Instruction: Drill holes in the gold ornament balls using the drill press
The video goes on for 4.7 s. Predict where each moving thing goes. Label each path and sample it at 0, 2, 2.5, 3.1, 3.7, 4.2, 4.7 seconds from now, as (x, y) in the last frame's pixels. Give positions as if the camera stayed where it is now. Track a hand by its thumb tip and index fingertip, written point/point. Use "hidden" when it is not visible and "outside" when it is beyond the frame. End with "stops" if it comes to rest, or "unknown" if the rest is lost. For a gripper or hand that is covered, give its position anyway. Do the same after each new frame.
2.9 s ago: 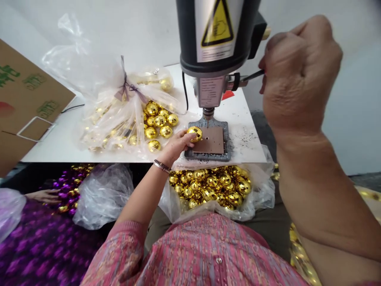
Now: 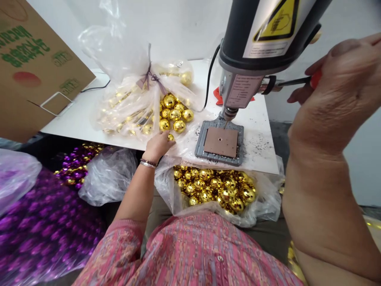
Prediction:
drill press lever with red knob: (296, 82) (306, 61) (294, 98) (284, 104) (298, 77) (295, 80) (295, 83)
gold ornament ball: (169, 138) (226, 133) (226, 133) (223, 134) (232, 157) hidden hidden
left hand: (171, 142)/(171, 136) (224, 142)/(221, 127) (224, 143)/(222, 126) (225, 142)/(223, 128) (230, 166)/(231, 149) (179, 123)/(181, 118) (183, 132)/(180, 123)
right hand: (352, 43)/(329, 71) outside/(374, 17) (295, 101)/(277, 108) (285, 116)/(268, 116) (339, 20)/(335, 52) (327, 45)/(323, 67) (325, 50)/(319, 73)

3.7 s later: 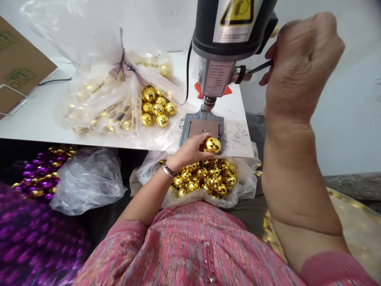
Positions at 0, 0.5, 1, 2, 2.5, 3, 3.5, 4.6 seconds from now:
drill press lever with red knob: (261, 68) (259, 71) (259, 73) hidden hidden hidden (265, 77) (250, 93)
gold ornament ball: (158, 110) (157, 110) (158, 114) (194, 126) (199, 124) (204, 128) stops
left hand: (213, 156)/(213, 140) (161, 118)/(163, 112) (166, 127)/(163, 118) (197, 122)/(194, 124) (204, 127)/(199, 121) (207, 135)/(205, 121) stops
right hand: (287, 17)/(286, 46) (280, 39)/(278, 59) (278, 43)/(275, 63) unknown

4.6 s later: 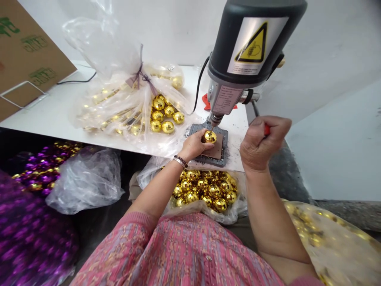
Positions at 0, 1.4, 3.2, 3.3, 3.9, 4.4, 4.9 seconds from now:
drill press lever with red knob: (258, 114) (266, 99) hidden (271, 78) (268, 107) (262, 111) (255, 116)
gold ornament ball: (168, 127) (168, 127) (211, 138) stops
left hand: (213, 146)/(210, 134) (166, 125)/(167, 117) (211, 146)/(209, 132) (211, 146)/(210, 131) (213, 145)/(211, 132) stops
right hand: (257, 125)/(251, 125) (289, 80)/(286, 96) unknown

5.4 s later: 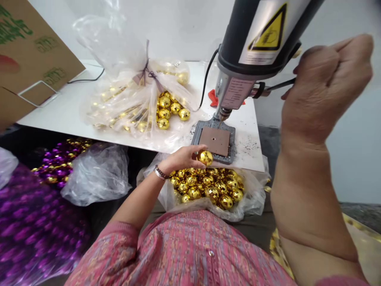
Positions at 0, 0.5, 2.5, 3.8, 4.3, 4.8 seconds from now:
drill press lever with red knob: (282, 84) (280, 89) (281, 73) (272, 107) (283, 82) (285, 85)
gold ornament ball: (163, 124) (163, 122) (216, 135) (217, 134) (215, 136) hidden
left hand: (205, 166)/(208, 149) (165, 126)/(166, 118) (215, 144)/(213, 129) (216, 144)/(212, 130) (216, 145)/(211, 130) (182, 126)/(184, 122)
right hand: (326, 47)/(313, 68) (313, 62)/(309, 81) outside/(330, 19) (276, 117)/(266, 117) (333, 35)/(316, 65) (324, 45)/(315, 65)

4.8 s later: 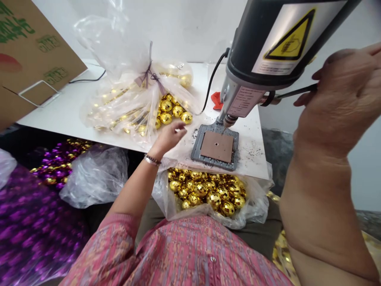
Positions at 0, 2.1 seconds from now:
drill press lever with red knob: (297, 92) (300, 79)
gold ornament ball: (186, 118) (219, 139)
left hand: (184, 130)/(186, 126) (219, 148)/(220, 133)
right hand: (345, 52)/(333, 72) outside/(359, 31)

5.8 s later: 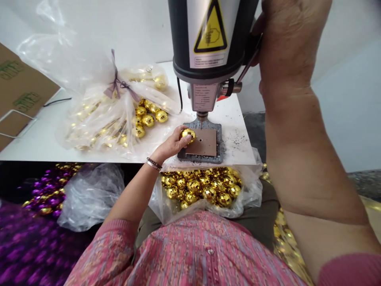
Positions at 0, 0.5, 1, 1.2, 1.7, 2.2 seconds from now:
drill press lever with red knob: hidden hidden (249, 63) (251, 65) (248, 99) (244, 104)
gold ornament ball: (188, 136) (195, 135) (202, 136) stops
left hand: (191, 136)/(189, 129) (198, 141)/(196, 129) (201, 144)/(203, 129) (202, 145)/(203, 128) (203, 145)/(204, 129) (203, 144)/(204, 132)

